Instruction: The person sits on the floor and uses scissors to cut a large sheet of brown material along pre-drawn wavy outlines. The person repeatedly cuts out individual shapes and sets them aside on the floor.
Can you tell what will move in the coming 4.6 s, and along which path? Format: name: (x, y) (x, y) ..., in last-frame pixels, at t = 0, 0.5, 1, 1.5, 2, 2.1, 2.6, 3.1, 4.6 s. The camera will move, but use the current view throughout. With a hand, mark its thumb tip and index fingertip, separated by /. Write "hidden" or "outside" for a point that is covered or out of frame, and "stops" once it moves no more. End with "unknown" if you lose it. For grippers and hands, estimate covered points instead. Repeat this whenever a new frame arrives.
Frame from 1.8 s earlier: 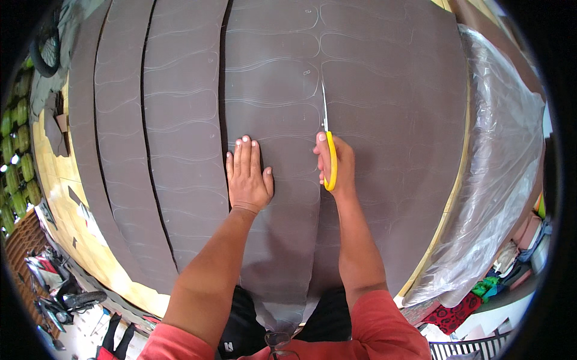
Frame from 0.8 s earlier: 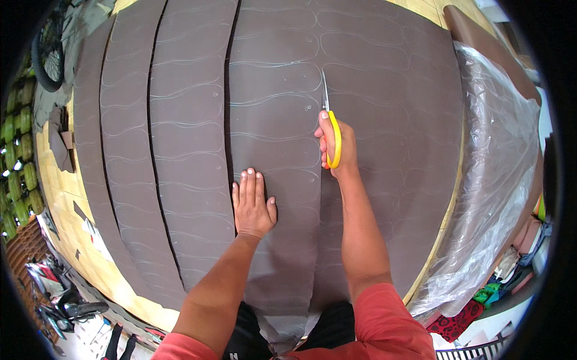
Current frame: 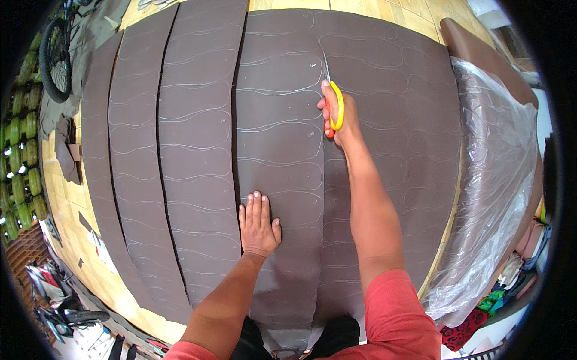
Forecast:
yellow and orange handled scissors: (332, 88) (332, 73) (329, 51) (328, 37) (340, 27) (357, 55) (356, 285) (354, 272) (344, 346)
large brown sheet with drawn outlines: (392, 157) (392, 157) (392, 157) (392, 157) (392, 157) (392, 157) (392, 157) (392, 157) (343, 316)
right hand: (325, 81)/(323, 107) (325, 65)/(325, 91) (319, 43)/(323, 70) (316, 27)/(321, 49) (329, 17)/(329, 42) (349, 56)/(353, 77) (349, 285)/(366, 280) (349, 278)/(364, 271) (337, 346)/(342, 345)

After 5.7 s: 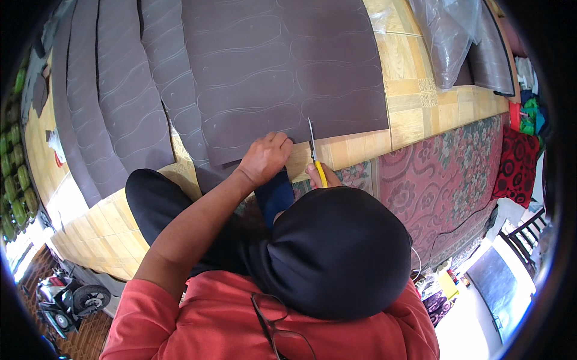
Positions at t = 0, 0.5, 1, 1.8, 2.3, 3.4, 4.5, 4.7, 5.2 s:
yellow and orange handled scissors: (316, 158) (317, 157) (315, 149) (308, 146) (306, 135) (305, 107) (297, 102) (297, 108) (294, 101)
large brown sheet with drawn outlines: (284, 58) (285, 62) (286, 64) (284, 60) (280, 56) (278, 42) (271, 20) (275, 26) (274, 25)
left hand: (285, 153)/(285, 148) (287, 147)/(288, 140) (287, 150)/(291, 141) (283, 157)/(284, 150) (278, 162)/(280, 155) (266, 170)/(269, 160) (244, 162)/(249, 150) (247, 165)/(253, 154) (232, 156)/(232, 147)
right hand: (310, 166)/(313, 178) (313, 164)/(314, 181) (307, 153)/(309, 170) (302, 147)/(300, 163) (301, 134)/(298, 154) (297, 103)/(297, 126) (290, 95)/(293, 121) (289, 103)/(292, 125) (286, 98)/(290, 120)

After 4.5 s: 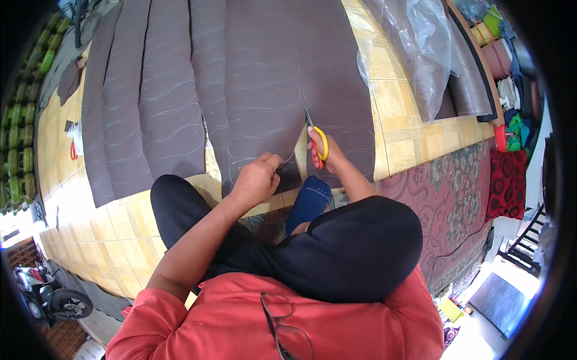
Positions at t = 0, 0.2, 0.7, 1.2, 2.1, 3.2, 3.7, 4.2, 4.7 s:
yellow and orange handled scissors: (315, 133) (314, 138) (313, 132) (310, 124) (306, 98) (302, 81) (302, 82) (304, 72) (303, 63)
large brown sheet with drawn outlines: (296, 67) (298, 74) (297, 73) (296, 84) (297, 74) (285, 69) stops
left hand: (273, 174)/(278, 164) (275, 176)/(281, 167) (266, 164)/(267, 157) (251, 163)/(257, 153) (220, 161)/(224, 147) (271, 172)/(278, 160) (256, 57)/(247, 42) unknown
right hand: (310, 127)/(311, 149) (309, 134)/(308, 153) (307, 129)/(308, 148) (305, 119)/(304, 139) (300, 93)/(302, 114) (299, 77)/(304, 96) (298, 77)/(300, 95) (298, 67)/(302, 84) (296, 59)/(299, 74)

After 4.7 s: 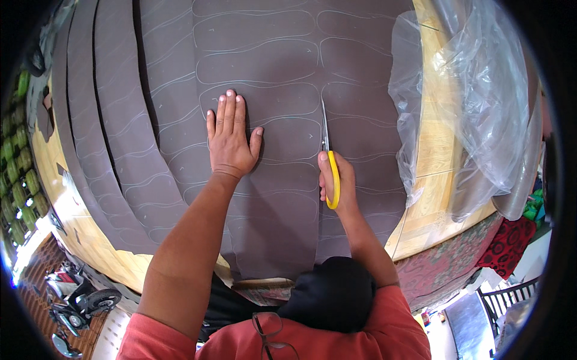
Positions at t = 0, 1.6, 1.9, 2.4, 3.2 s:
yellow and orange handled scissors: (329, 155) (327, 93) (326, 78) (328, 64) (322, 67)
right hand: (320, 151)/(321, 170) (319, 85)/(320, 114) (318, 71)/(318, 100) (318, 56)/(320, 87) (312, 60)/(312, 87)

